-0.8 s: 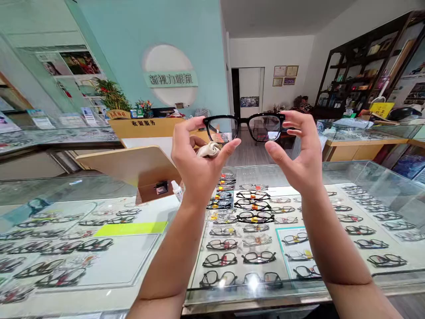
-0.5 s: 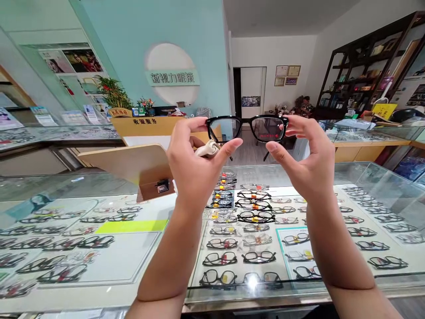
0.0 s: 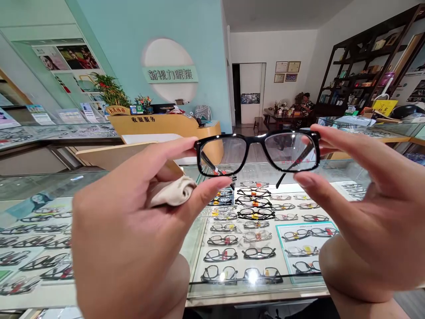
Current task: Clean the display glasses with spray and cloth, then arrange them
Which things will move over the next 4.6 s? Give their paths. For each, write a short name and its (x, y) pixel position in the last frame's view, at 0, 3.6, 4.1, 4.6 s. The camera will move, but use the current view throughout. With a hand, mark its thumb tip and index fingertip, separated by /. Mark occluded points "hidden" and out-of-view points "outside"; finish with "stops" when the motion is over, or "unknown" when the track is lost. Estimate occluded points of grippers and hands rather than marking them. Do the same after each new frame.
black-framed glasses: (257, 151) (256, 135) (248, 132) (226, 115)
beige cleaning cloth: (173, 191) (212, 149) (201, 147) (181, 142)
left hand: (227, 172)/(195, 142) (246, 147)/(224, 130) (235, 143)/(214, 125) (218, 131)/(184, 103)

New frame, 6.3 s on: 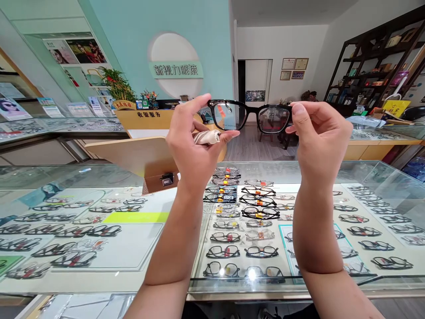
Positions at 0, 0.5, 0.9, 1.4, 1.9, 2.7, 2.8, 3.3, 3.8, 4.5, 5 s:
black-framed glasses: (252, 116) (251, 117) (255, 116) (256, 115) (254, 117) (248, 108) (243, 101) (267, 104) (223, 127) (234, 202) (260, 172)
beige cleaning cloth: (207, 138) (211, 138) (215, 139) (217, 140) (216, 151) (218, 163) (219, 170) (238, 204) (220, 254) (228, 290) (182, 246)
left hand: (243, 127)/(206, 99) (240, 125)/(212, 100) (244, 129)/(218, 100) (247, 134)/(220, 96) (248, 138)/(215, 103) (223, 118)/(203, 104) (214, 111)/(208, 108) (233, 121)/(255, 132) (205, 152)/(230, 167) (234, 192)/(245, 216) (184, 205)/(178, 209)
right hand: (297, 104)/(287, 109) (293, 106)/(289, 110) (303, 105)/(287, 100) (306, 104)/(293, 103) (298, 106)/(286, 114) (297, 98)/(283, 110) (276, 113)/(268, 111) (257, 129)/(258, 123) (224, 168)/(228, 162) (242, 208)/(246, 201) (261, 177)/(263, 177)

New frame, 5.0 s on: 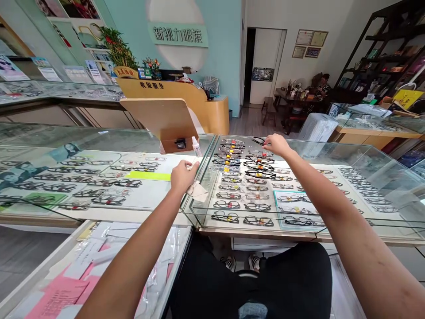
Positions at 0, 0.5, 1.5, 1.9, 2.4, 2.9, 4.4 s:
beige cleaning cloth: (197, 189) (199, 189) (199, 188) (191, 175) stops
clear-framed glasses: (230, 170) (230, 170) (230, 170) (230, 170) (241, 144) (249, 143) (259, 140)
left hand: (197, 160)/(192, 164) (197, 161)/(195, 166) (197, 161)/(196, 163) (225, 167)/(226, 168) (235, 146)/(232, 147) (247, 143)/(245, 148) (257, 150)/(257, 149)
right hand: (262, 147)/(264, 147) (259, 148)/(262, 145) (310, 153)/(312, 162) (306, 154)/(306, 162) (300, 155)/(300, 157) (298, 154)/(297, 157) (261, 153)/(260, 150)

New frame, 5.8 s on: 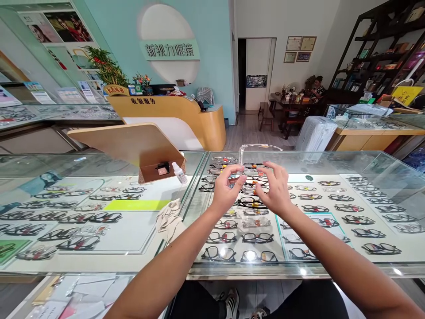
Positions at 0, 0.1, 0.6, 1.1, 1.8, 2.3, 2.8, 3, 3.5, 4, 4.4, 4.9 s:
clear-framed glasses: (246, 167) (251, 168) (264, 174) (271, 171) (274, 165) (262, 172) (259, 179) (255, 184) (260, 171) (266, 167) stops
small white spray bottle: (179, 173) (179, 173) (179, 173) (181, 171) (199, 158) (232, 171) (231, 176) (235, 177) (240, 181) (189, 164) (184, 168) (181, 172)
left hand: (245, 176)/(242, 171) (250, 181)/(242, 173) (242, 172)/(234, 162) (180, 162)/(168, 164) (209, 154)/(207, 156) (238, 168)/(239, 171) (230, 162)/(236, 176) (244, 173)/(239, 178) (250, 180)/(245, 183) (195, 165)/(192, 160) (193, 166)/(187, 166) (178, 163)/(166, 155)
right hand: (257, 183)/(256, 171) (252, 187)/(251, 174) (248, 191)/(249, 174) (252, 187)/(253, 171) (267, 174)/(259, 169) (260, 177)/(250, 180) (254, 182)/(245, 189) (250, 187)/(242, 194) (258, 175)/(248, 178) (263, 171)/(252, 174) stops

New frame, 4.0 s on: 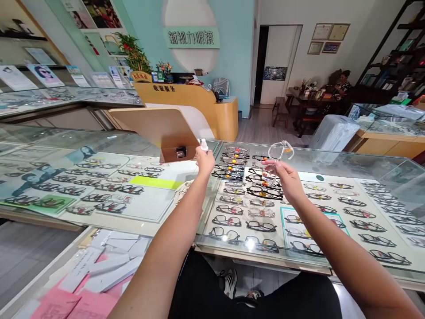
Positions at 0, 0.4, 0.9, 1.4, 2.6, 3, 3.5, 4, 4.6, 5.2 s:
beige cleaning cloth: (183, 191) (183, 191) (184, 199) (185, 206) (268, 143) (246, 141) (249, 143) (259, 150) (264, 154) (273, 157)
clear-framed glasses: (278, 159) (278, 158) (280, 160) (278, 162) (284, 158) (301, 126) (289, 117) (293, 108) (301, 107) (300, 109)
small white spray bottle: (204, 149) (199, 153) stops
left hand: (209, 151)/(207, 147) (207, 152)/(201, 152) (195, 147)/(185, 138) (190, 184)/(183, 184) (278, 116)/(269, 126) (253, 109)/(250, 120) (261, 102)/(249, 117) (275, 106)/(260, 121) (282, 113)/(267, 128) (279, 108)/(271, 127)
right hand: (275, 161)/(264, 164) (276, 161)/(265, 164) (277, 161)/(267, 164) (274, 164)/(264, 167) (279, 159)/(269, 163) (306, 122)/(287, 125) (285, 112)/(271, 119) (303, 106)/(279, 116) (311, 101)/(288, 111) (309, 102)/(285, 111)

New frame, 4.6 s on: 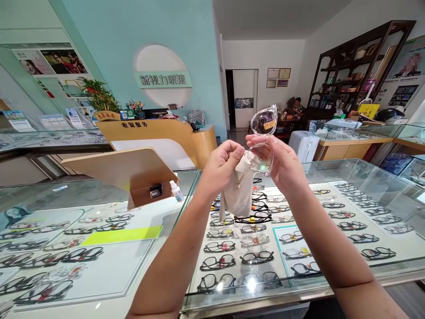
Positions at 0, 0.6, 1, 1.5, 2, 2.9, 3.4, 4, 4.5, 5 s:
beige cleaning cloth: (239, 186) (246, 187) (243, 179) (242, 177) (248, 177) (256, 186) (256, 177) (258, 186) (251, 182) (258, 190)
left hand: (249, 145)/(241, 157) (247, 141)/(244, 155) (235, 136)/(233, 148) (240, 141)/(235, 154) (247, 146)/(238, 154) (265, 159)/(253, 165) (267, 162)/(260, 158) (254, 147)/(253, 159) (261, 148)/(253, 151) (269, 164)/(267, 163)
right hand: (269, 134)/(254, 142) (268, 134)/(253, 142) (260, 138)/(246, 145) (257, 140)/(244, 148) (259, 138)/(248, 145) (263, 138)/(251, 144) (263, 137)/(249, 143) (260, 140)/(246, 142) (255, 142)/(239, 140) (272, 133)/(252, 142)

